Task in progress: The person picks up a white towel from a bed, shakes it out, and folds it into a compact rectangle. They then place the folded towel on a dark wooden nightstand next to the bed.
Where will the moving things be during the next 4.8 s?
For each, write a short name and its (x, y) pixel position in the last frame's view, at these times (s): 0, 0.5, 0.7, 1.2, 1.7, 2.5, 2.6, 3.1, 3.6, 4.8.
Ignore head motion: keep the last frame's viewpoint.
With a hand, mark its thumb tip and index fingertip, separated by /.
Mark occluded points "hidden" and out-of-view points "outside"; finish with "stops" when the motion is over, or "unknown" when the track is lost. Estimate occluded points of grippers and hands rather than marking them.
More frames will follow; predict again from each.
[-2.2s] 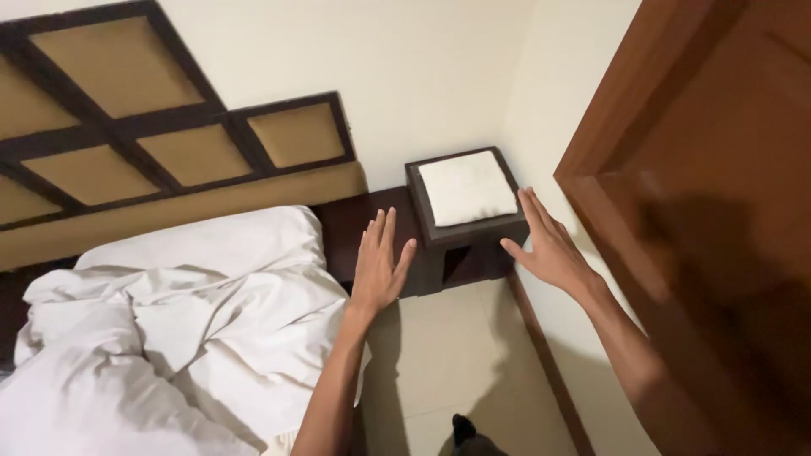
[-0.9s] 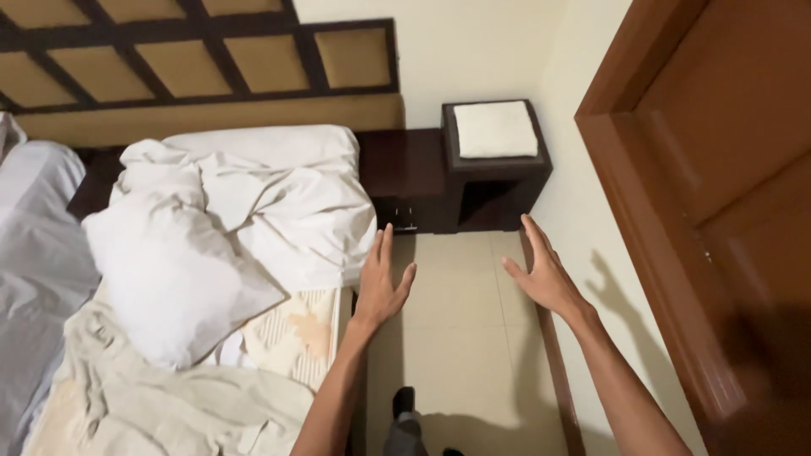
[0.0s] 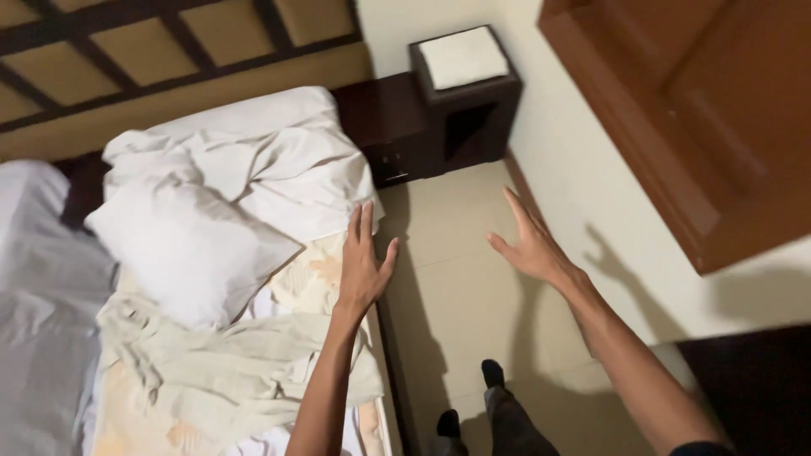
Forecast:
left hand: (395, 241)/(367, 201) (520, 331)/(503, 276) (561, 404)/(536, 344) outside outside outside outside outside outside outside
right hand: (489, 237)/(508, 187) (654, 348)/(703, 291) (707, 424)/(753, 360) outside outside outside outside outside outside outside

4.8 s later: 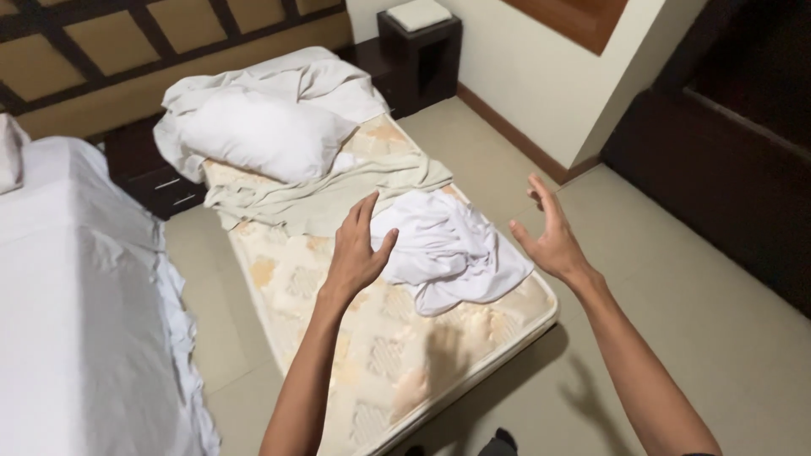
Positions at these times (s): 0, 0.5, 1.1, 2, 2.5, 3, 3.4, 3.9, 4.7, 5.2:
off-white towel: (323, 196) (323, 196) (323, 196) (323, 196) (323, 196) (323, 196) (323, 196) (322, 204) (331, 199) (310, 155)
left hand: (395, 233)/(375, 193) (348, 290)/(326, 250) (223, 322)/(198, 277) (67, 313)/(39, 267) (156, 233)/(146, 195) (215, 220)/(216, 195) (242, 226)/(238, 202) (254, 216)/(246, 191) (249, 202)/(252, 193) (215, 158)/(215, 145)
right hand: (511, 226)/(533, 175) (460, 271)/(488, 214) (312, 306)/(337, 240) (178, 287)/(204, 227) (235, 225)/(255, 177) (251, 210)/(270, 180) (247, 221)/(264, 195) (253, 214)/(266, 182) (263, 212)/(271, 195) (248, 159)/(249, 140)

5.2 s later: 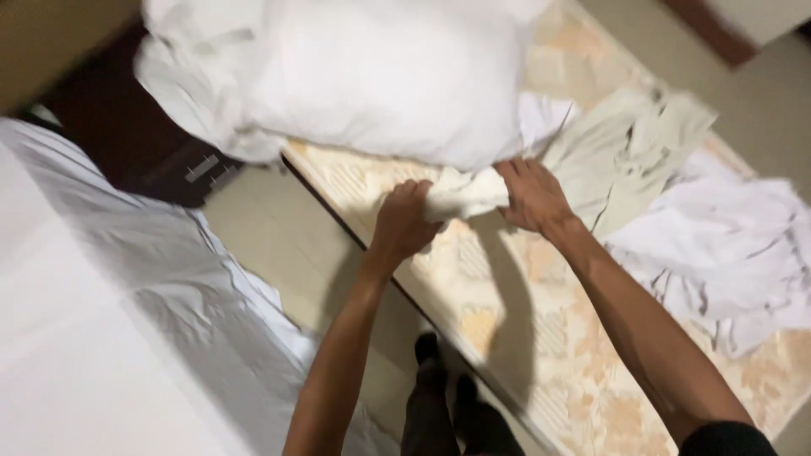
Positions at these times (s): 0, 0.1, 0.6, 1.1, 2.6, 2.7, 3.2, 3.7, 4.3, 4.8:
off-white towel: (596, 171) (614, 173) (534, 255) (309, 373) (146, 363) (129, 384) (84, 374) (84, 418) (85, 401) (96, 388)
left hand: (443, 219)/(430, 188) (454, 220)/(441, 180) (412, 321)/(381, 241) outside outside outside outside outside outside outside
right hand: (501, 206)/(497, 167) (523, 208)/(520, 160) (592, 243)/(572, 177) (263, 369)/(137, 323) (18, 393)/outside outside outside outside outside outside

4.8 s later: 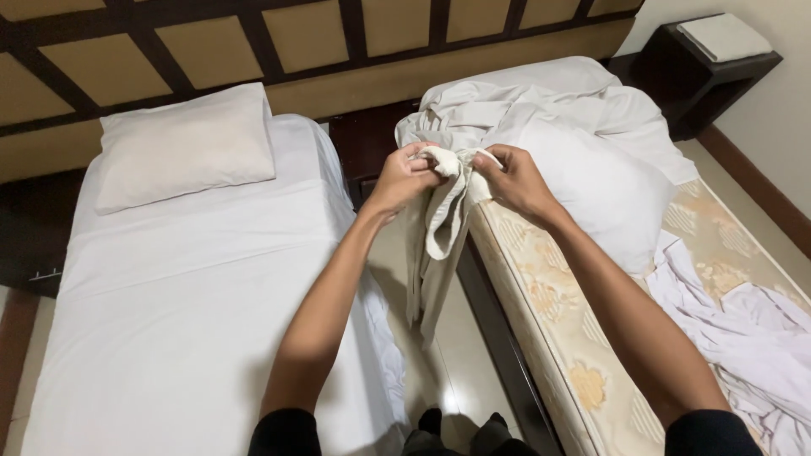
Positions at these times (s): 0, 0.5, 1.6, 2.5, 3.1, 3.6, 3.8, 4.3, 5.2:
off-white towel: (438, 234) (441, 231) (460, 240) (460, 251) (475, 248) (475, 252) (472, 251) (470, 247) (482, 252)
left hand: (442, 175)/(441, 147) (466, 161)/(455, 146) (446, 158)/(440, 150) (413, 152)/(416, 142) (484, 185)/(483, 177) (492, 192)/(478, 185) (488, 190)/(474, 185) (484, 188)/(476, 184) (500, 188)/(484, 181)
right hand: (474, 158)/(474, 170) (474, 167)/(477, 154) (520, 184)/(514, 165) (570, 165)/(551, 158) (518, 180)/(494, 178) (504, 184)/(496, 172) (501, 185)/(505, 173) (491, 200)/(494, 181) (511, 187)/(511, 180)

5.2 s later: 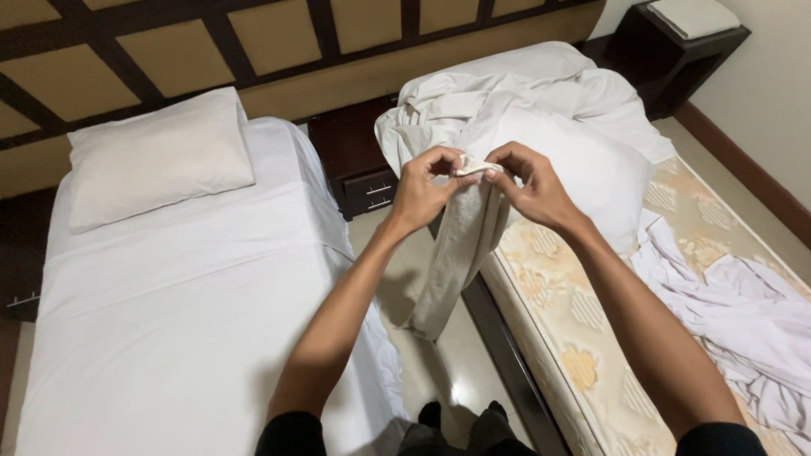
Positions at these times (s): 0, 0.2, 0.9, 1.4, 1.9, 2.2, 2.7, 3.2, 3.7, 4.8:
off-white towel: (461, 243) (460, 244) (438, 217) (443, 220) (447, 227) (450, 228) (434, 229) (450, 216) (496, 228) (559, 274)
left hand: (474, 178)/(458, 172) (471, 171)/(457, 168) (430, 137)/(421, 135) (371, 146)/(363, 145) (352, 155)/(353, 152) (356, 152)/(366, 146) (366, 144)/(374, 140) (351, 135)/(356, 131) (418, 147)/(409, 143) (475, 170)/(481, 167)
right hand: (486, 176)/(485, 169) (481, 179)/(481, 171) (488, 226)/(486, 207) (547, 161)/(537, 152) (543, 179)/(526, 161) (553, 185)/(536, 169) (534, 220)/(528, 210) (569, 158)/(576, 157) (629, 182)/(632, 177) (713, 247)/(717, 245)

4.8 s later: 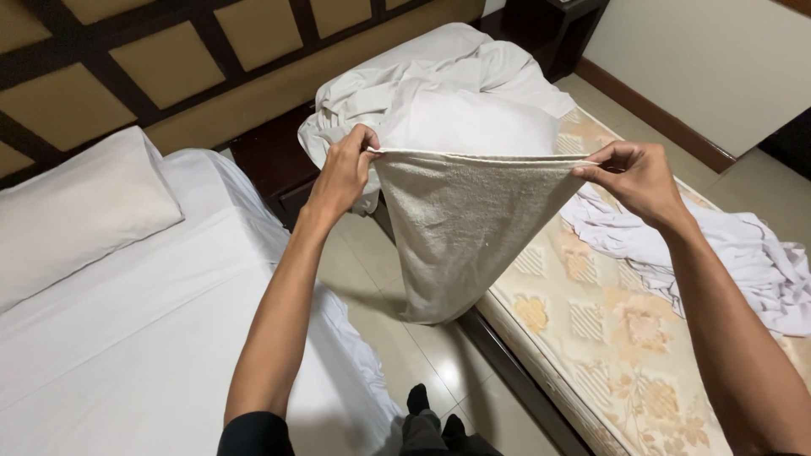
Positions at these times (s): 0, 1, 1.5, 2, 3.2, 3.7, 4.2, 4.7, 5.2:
off-white towel: (463, 225) (437, 222) (426, 222) (426, 227) (503, 174) (519, 179) (536, 181) (588, 186) (573, 203)
left hand: (367, 150)/(370, 145) (345, 175)/(342, 167) (320, 172)/(325, 164) (330, 175)/(325, 164) (484, 78)/(491, 73) (532, 79)/(540, 75) (559, 87)/(565, 83) (615, 105)/(621, 101) (597, 144)/(603, 143)
right hand: (577, 171)/(581, 169) (535, 142)/(536, 139) (522, 145)/(522, 140) (523, 154)/(522, 149) (626, 175)/(631, 178) (651, 211)/(658, 217) (670, 204)/(672, 210) (711, 199)/(711, 204) (666, 225)/(667, 230)

